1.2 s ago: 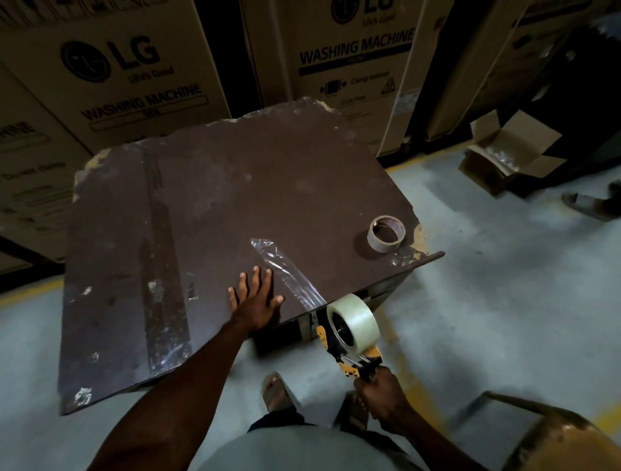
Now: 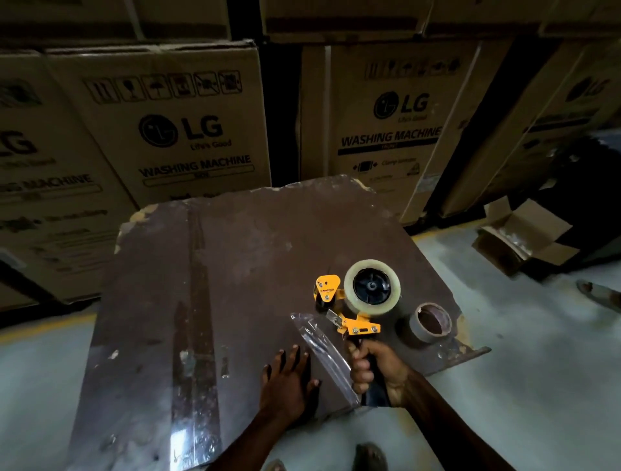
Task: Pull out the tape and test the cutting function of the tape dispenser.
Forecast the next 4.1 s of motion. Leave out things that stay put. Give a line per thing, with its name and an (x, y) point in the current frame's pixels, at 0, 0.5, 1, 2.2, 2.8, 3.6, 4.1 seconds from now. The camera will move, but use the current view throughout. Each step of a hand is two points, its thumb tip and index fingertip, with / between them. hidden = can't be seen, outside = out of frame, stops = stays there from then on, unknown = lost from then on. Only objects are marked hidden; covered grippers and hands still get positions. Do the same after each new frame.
yellow and black tape dispenser with clear tape roll: (361, 313) (367, 267) (361, 245) (360, 246) (357, 245) (340, 245) (324, 251)
left hand: (315, 378)/(305, 350) (323, 293)/(300, 272) (320, 246)/(317, 245) (324, 227)/(321, 227) (317, 229)/(325, 225) (286, 243)/(297, 229) (269, 257)/(269, 251)
right hand: (354, 361)/(353, 352) (375, 306)/(368, 300) (367, 280)/(366, 277) (378, 282)/(373, 281) (374, 281)/(370, 279) (351, 277)/(349, 274) (325, 277)/(327, 276)

